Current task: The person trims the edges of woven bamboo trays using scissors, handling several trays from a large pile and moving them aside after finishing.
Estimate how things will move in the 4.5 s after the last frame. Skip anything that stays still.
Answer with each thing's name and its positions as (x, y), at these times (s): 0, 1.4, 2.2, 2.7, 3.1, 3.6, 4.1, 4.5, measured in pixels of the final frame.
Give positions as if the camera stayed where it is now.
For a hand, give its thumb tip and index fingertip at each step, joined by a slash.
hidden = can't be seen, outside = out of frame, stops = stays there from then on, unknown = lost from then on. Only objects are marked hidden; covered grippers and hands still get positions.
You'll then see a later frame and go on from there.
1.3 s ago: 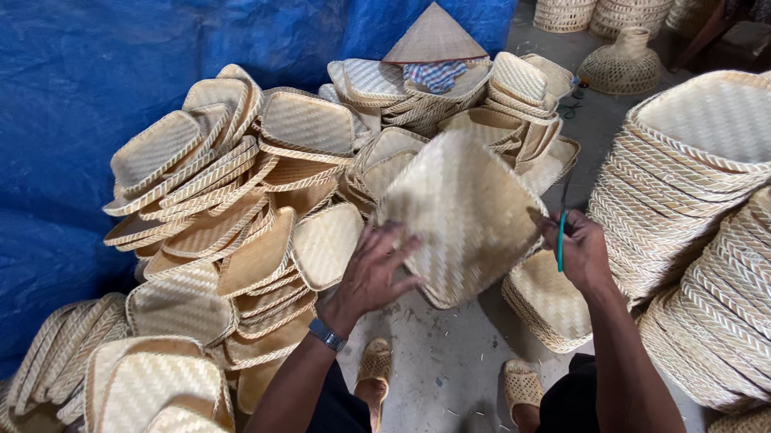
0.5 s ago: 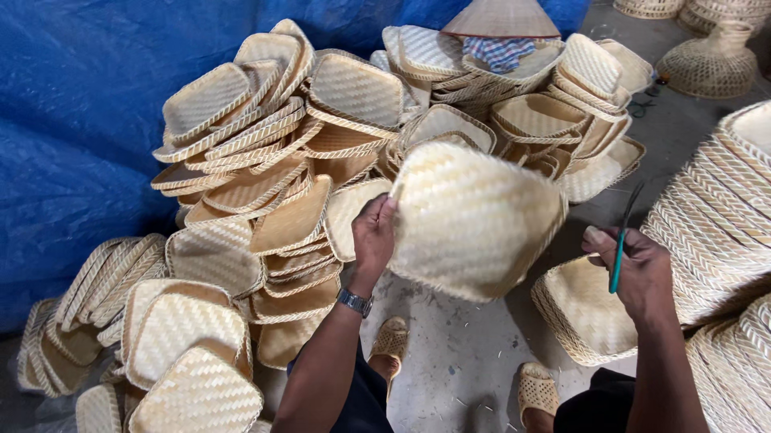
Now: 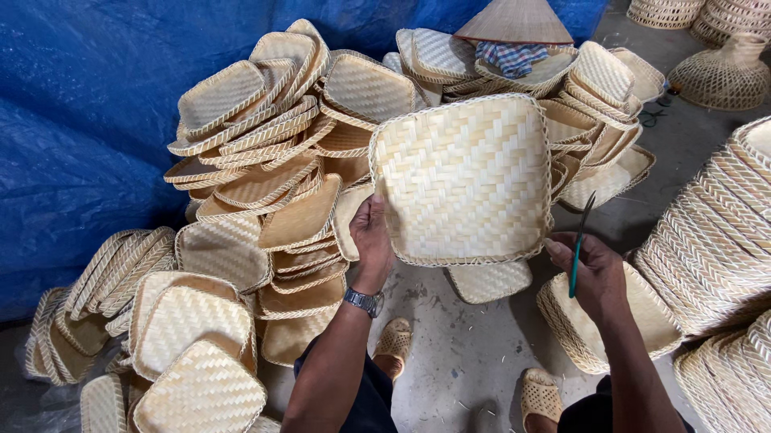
square woven bamboo tray: (461, 180) (509, 249) (470, 142) (479, 145) (483, 147) (458, 182) (501, 216) (498, 265)
teal-handled scissors: (578, 244) (633, 246) (447, 262) (439, 260) (441, 263) (596, 227) (607, 227) (588, 254)
left hand: (376, 200)/(387, 196) (420, 212)/(419, 208) (386, 197)/(395, 178) (394, 199)/(403, 178) (395, 199)/(404, 178) (376, 192)/(389, 182) (421, 198)/(416, 178) (448, 203)/(441, 185)
right hand: (551, 245)/(551, 242) (603, 246)/(607, 249) (429, 278)/(464, 275) (426, 275)/(457, 278) (422, 271)/(458, 277) (564, 228)/(594, 232) (577, 223)/(578, 228) (563, 249)/(564, 250)

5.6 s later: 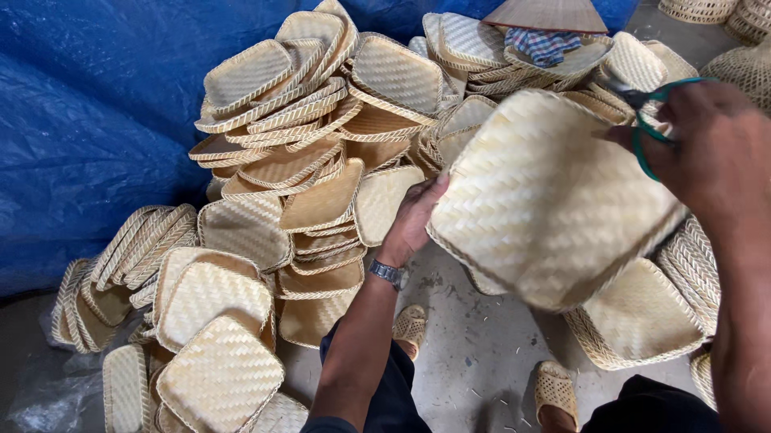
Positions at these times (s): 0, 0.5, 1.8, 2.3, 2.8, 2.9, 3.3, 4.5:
square woven bamboo tray: (554, 198) (541, 155) (549, 159) (547, 158) (543, 159) (538, 158) (520, 169) (518, 194)
teal-handled scissors: (648, 111) (475, 219) (477, 228) (472, 225) (473, 230) (484, 229) (690, 187) (672, 209)
left hand: (444, 176)/(464, 176) (429, 173)/(448, 164) (434, 173)/(455, 169) (432, 174)/(452, 168) (433, 173)/(452, 166) (429, 171)/(449, 163) (412, 167)/(437, 162) (449, 200)/(464, 185)
right hand: (607, 145)/(660, 127) (490, 225)/(503, 221) (490, 235)/(507, 238) (484, 234)/(499, 234) (480, 236)/(493, 238) (487, 235)/(503, 231) (655, 175)/(685, 181) (650, 192)/(653, 191)

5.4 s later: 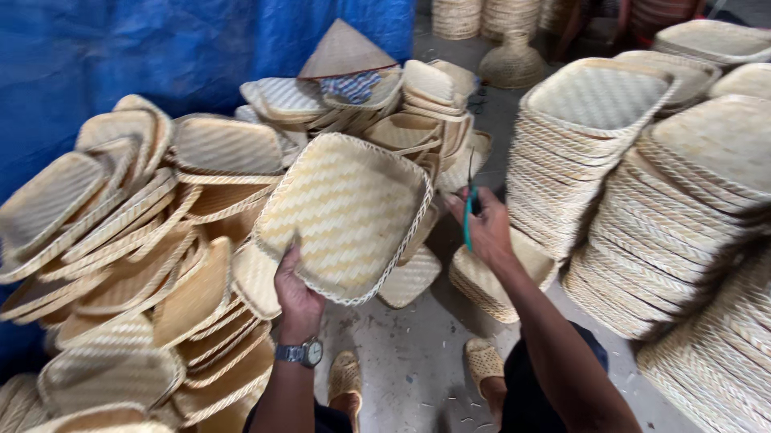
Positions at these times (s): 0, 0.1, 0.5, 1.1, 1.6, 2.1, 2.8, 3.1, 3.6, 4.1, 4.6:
square woven bamboo tray: (343, 216) (334, 214) (333, 213) (332, 212) (375, 258) (396, 249) (397, 274) (389, 286) (392, 289) (396, 290) (457, 235)
teal-handled scissors: (470, 204) (462, 214) (443, 217) (462, 216) (463, 199) (473, 205) (471, 236) (460, 240) (463, 243) (467, 242) (535, 222)
left hand: (294, 244)/(302, 225) (283, 244)/(291, 226) (278, 246)/(286, 227) (272, 244)/(280, 226) (309, 250)/(317, 237) (313, 241)/(324, 234) (329, 243)/(313, 217) (320, 243)/(322, 225) (324, 248)/(327, 230) (327, 247)/(329, 231) (333, 252)/(321, 228)
right hand: (450, 202)/(461, 202) (443, 214)/(465, 218) (426, 222)/(448, 219) (442, 219)/(450, 215) (445, 205)/(450, 199) (460, 211)/(471, 210) (460, 232)/(478, 236) (447, 244)/(468, 244) (450, 244)/(471, 246) (453, 241)/(469, 243) (530, 227)/(537, 232)

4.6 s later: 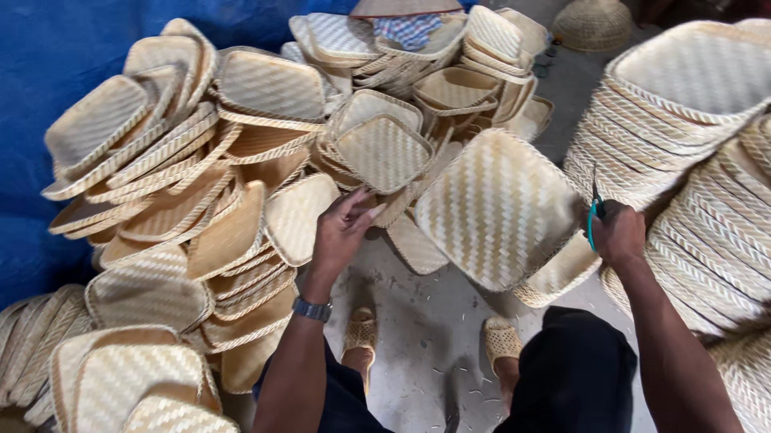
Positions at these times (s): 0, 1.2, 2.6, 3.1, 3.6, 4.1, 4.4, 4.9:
square woven bamboo tray: (501, 210) (550, 237) (566, 231) stops
teal-handled scissors: (595, 208) (560, 289) (511, 259) (513, 257) (557, 194) (521, 200) (544, 187) (549, 183)
square woven bamboo tray: (383, 154) (383, 154) (388, 149) (382, 161) (432, 182) (444, 222) (467, 158) (448, 158)
left hand: (374, 211)/(365, 184) (419, 263)/(415, 238) (400, 193)/(385, 176) (350, 179)/(356, 187) (362, 161)/(371, 160) (358, 167)/(368, 172) (356, 165)/(392, 172) (365, 173)/(363, 155)
right hand: (589, 213)/(595, 219) (553, 280)/(555, 286) (509, 267)/(523, 264) (510, 270)/(534, 267) (550, 195)/(561, 196) (514, 204)/(528, 205) (543, 184)/(548, 185) (531, 176)/(530, 181)

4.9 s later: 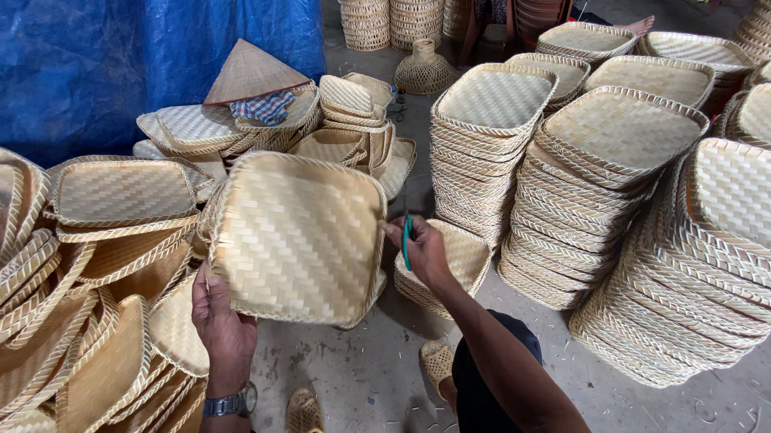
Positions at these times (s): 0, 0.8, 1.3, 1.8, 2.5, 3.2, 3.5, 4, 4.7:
teal-handled scissors: (406, 231) (412, 225) (375, 190) (396, 191) (355, 272) (348, 277) (359, 274) (334, 275) (387, 225)
square woven bamboo tray: (299, 239) (305, 227) (297, 227) (310, 222) (306, 327) (327, 342) (337, 339) (360, 329) (284, 207)
left hand: (214, 278)/(211, 258) (226, 280)/(227, 254) (198, 274)/(209, 258) (201, 276)/(208, 257) (276, 284)/(283, 254) (283, 290)/(287, 266) (273, 285)/(280, 266) (259, 281)/(281, 262) (147, 285)/(166, 263)
right hand: (388, 229)/(391, 232) (404, 223)/(403, 220) (356, 192)/(365, 194) (379, 194)/(384, 200) (338, 275)/(356, 274) (341, 291)/(355, 285) (344, 289)/(352, 280) (335, 293)/(337, 275) (363, 227)/(381, 225)

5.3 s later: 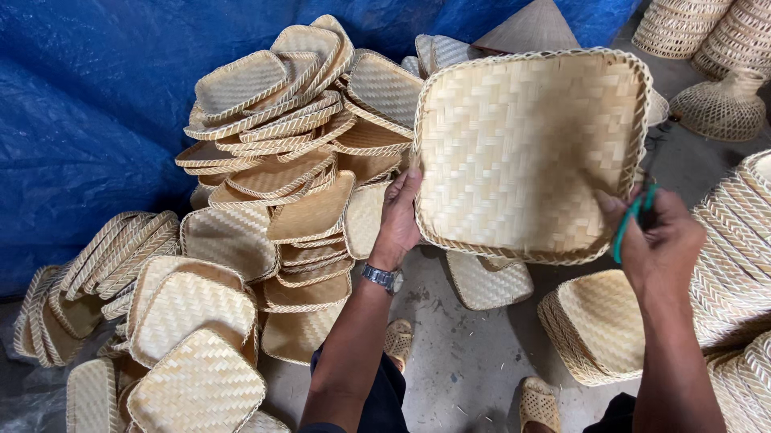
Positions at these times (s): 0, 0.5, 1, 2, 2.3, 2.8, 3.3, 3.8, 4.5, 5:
teal-handled scissors: (635, 210) (497, 257) (488, 254) (640, 245) (639, 221) (612, 185) (577, 187) (553, 209) (539, 230) (473, 253)
square woven bamboo tray: (530, 156) (532, 142) (536, 145) (481, 144) (481, 148) (467, 143) (475, 149) (488, 110) (453, 128) (469, 138)
left hand: (412, 171)/(429, 161) (423, 182)/(433, 165) (436, 183)/(446, 167) (387, 172)/(398, 163) (386, 171)/(399, 160) (370, 169)/(383, 161) (367, 169)/(360, 151) (421, 204)/(416, 179) (381, 189)/(389, 171) (383, 189)/(387, 170)
right hand: (613, 207)/(625, 217) (485, 278)/(525, 269) (475, 277)/(519, 268) (609, 234)/(632, 240) (608, 214)/(620, 210) (581, 184)/(572, 181) (556, 183)/(564, 190) (535, 196)/(533, 201) (526, 222)/(530, 205) (476, 253)/(474, 240)

